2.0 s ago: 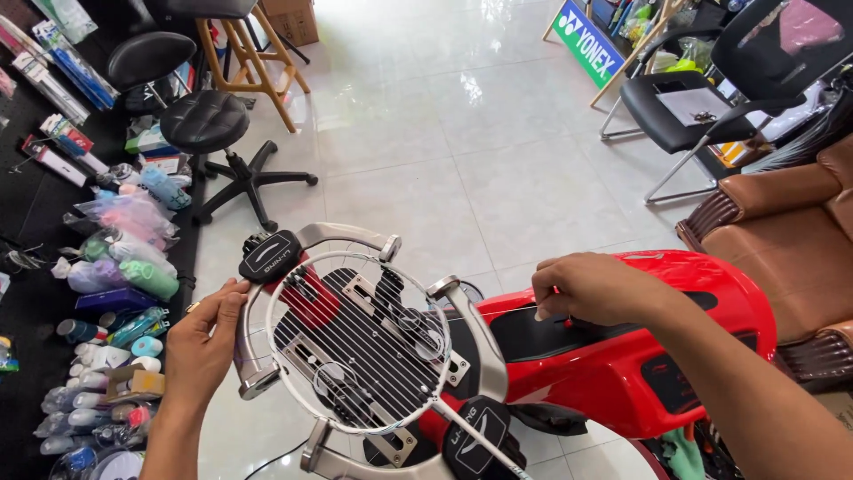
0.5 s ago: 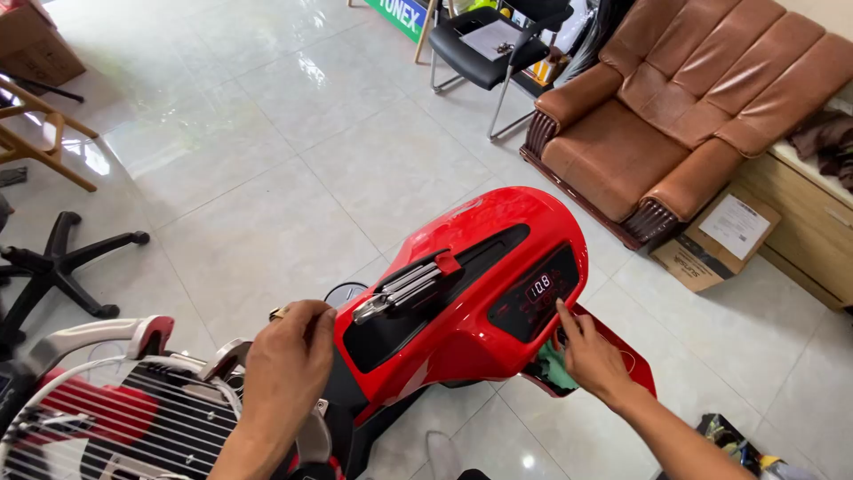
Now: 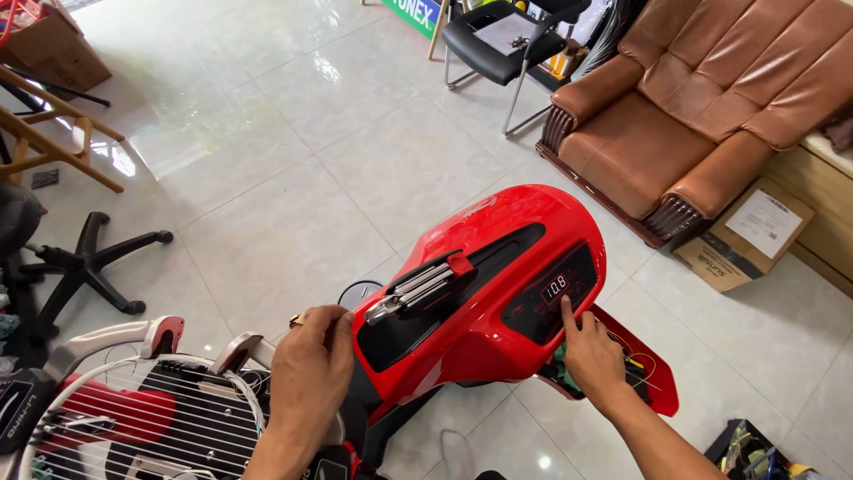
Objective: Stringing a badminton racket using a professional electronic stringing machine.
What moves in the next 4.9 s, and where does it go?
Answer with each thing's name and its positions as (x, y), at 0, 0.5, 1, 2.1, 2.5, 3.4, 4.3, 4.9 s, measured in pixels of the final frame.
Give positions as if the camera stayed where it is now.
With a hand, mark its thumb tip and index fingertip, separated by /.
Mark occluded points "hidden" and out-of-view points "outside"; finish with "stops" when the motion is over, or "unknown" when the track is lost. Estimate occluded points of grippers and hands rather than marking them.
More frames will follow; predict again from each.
white racket string: (360, 313) (360, 315) (361, 323) (365, 315) (372, 326) (389, 324) (373, 300) (367, 311)
left hand: (347, 317)/(343, 315) (348, 321)/(345, 322) (347, 335)/(345, 338) (337, 333)/(336, 335) (343, 336)/(341, 339) (357, 343)/(353, 344) (340, 329)/(332, 320) (349, 326)/(343, 313)
right hand: (574, 342)/(569, 297) (567, 320)/(565, 293) (482, 291)/(474, 256) (472, 280)/(466, 257) (395, 325)/(389, 305) (422, 304)/(435, 306) (606, 344)/(609, 316) (606, 359)/(610, 341)

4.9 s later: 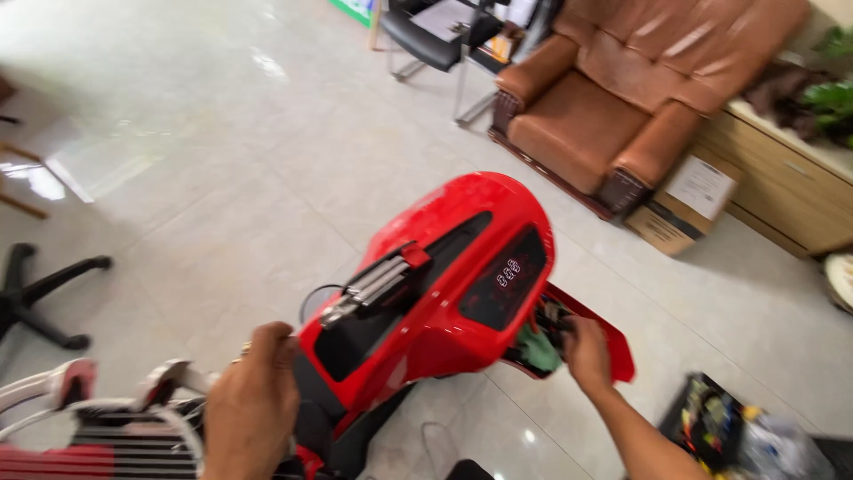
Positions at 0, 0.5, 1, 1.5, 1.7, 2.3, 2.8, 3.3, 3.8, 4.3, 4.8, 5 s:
white racket string: (309, 327) (305, 337) (299, 342) (294, 345) (297, 346) (306, 342) (306, 339) (306, 339) (312, 332) (315, 325) (324, 325) (328, 323)
left hand: (290, 345)/(283, 332) (295, 343)/(289, 339) (286, 356)/(281, 350) (283, 353)/(277, 356) (288, 355)/(278, 360) (294, 359)/(289, 359) (291, 357)/(291, 355) (294, 358)/(292, 355) (295, 356)/(294, 350) (289, 374)/(294, 348) (295, 363)/(290, 342) (301, 361)/(295, 341)
right hand: (565, 336)/(567, 318) (416, 298)/(411, 283) (325, 326)/(319, 323) (372, 299)/(367, 289) (399, 295)/(392, 286) (420, 289)/(419, 278) (427, 287)/(409, 258) (427, 280)/(409, 258) (450, 269)/(416, 257) (340, 425)/(375, 398) outside/(376, 447) (347, 478)/(382, 447)

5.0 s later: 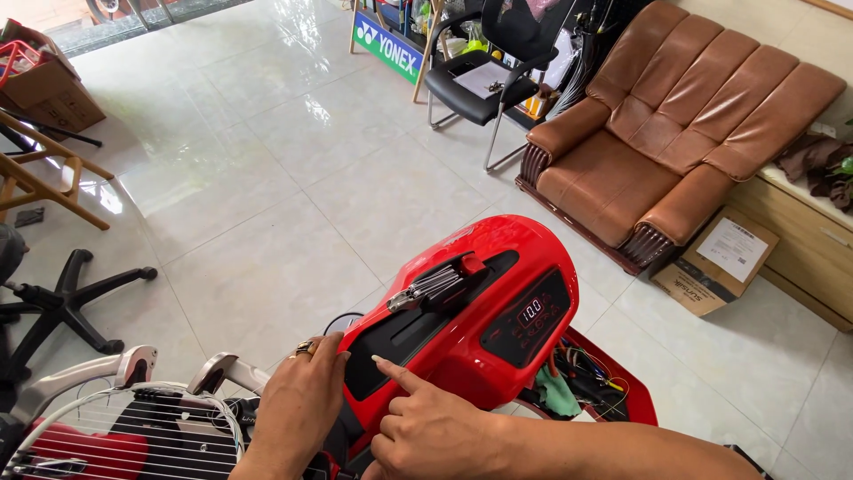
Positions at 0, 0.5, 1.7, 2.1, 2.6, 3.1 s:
white racket string: (367, 327) (369, 327) (346, 363) stops
black and silver string clamp: hidden hidden (195, 463) (195, 463) (191, 433) (196, 421)
left hand: (341, 357)/(336, 338) (344, 356)/(341, 333) outside outside (218, 458)/(232, 441) (188, 436)/(214, 425)
right hand: (374, 470)/(408, 447) (371, 478)/(410, 447) (311, 460)/(352, 439) (355, 422)/(347, 408) (164, 439)/(164, 407) (196, 413)/(199, 390)

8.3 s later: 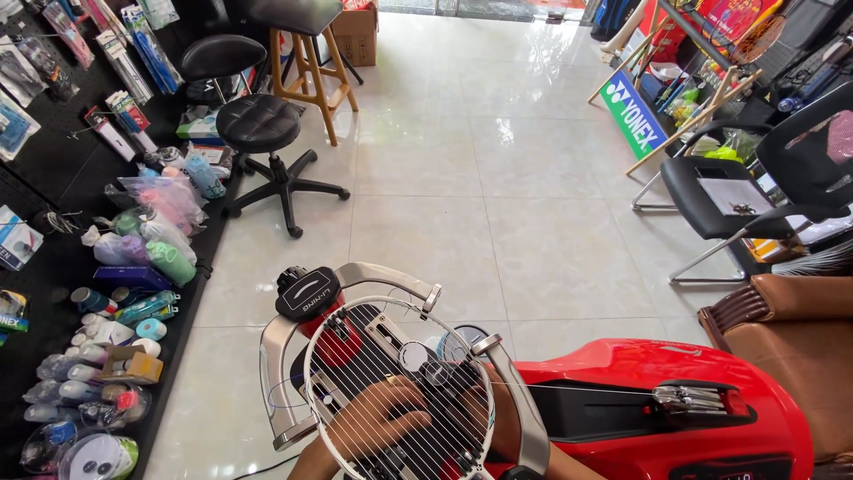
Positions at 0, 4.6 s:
silver racket mounting turntable: (400, 400) (329, 361)
black and silver string clamp: (440, 377) (454, 438)
left hand: (429, 418)/(423, 410) outside
right hand: (459, 393)/(457, 367) outside

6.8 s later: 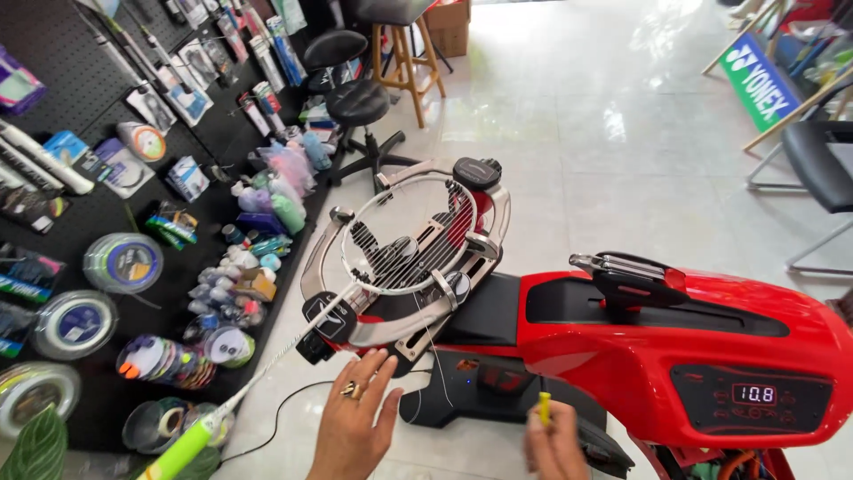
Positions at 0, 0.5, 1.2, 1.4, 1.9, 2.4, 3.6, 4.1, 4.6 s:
white badminton racket: (409, 233) (398, 246) (394, 246) (393, 247) (392, 246) (397, 246) (406, 249) stops
white racket string: (441, 380) (405, 323) (398, 322) (397, 323) (398, 327) (404, 337) (421, 413) (407, 358) (411, 344)
yellow-handled awl: (544, 407) (425, 361) (405, 342) (404, 342) (405, 331) (411, 340) (465, 418) (448, 415) (427, 377)
left hand: (397, 391)/(391, 359) (390, 364)/(400, 327) (387, 363)/(393, 324) (387, 363)/(392, 325) (376, 362)/(385, 335) (378, 359)/(386, 357) (395, 423)/(414, 409) (371, 368)/(375, 355) (393, 331)/(388, 327)
right hand: (537, 417)/(535, 413) (426, 369)/(429, 357) (407, 360)/(412, 335) (405, 360)/(410, 335) (403, 370)/(409, 323) (410, 355)/(413, 332) (450, 394)/(440, 393) (468, 364)/(425, 374) (420, 354)/(416, 327)

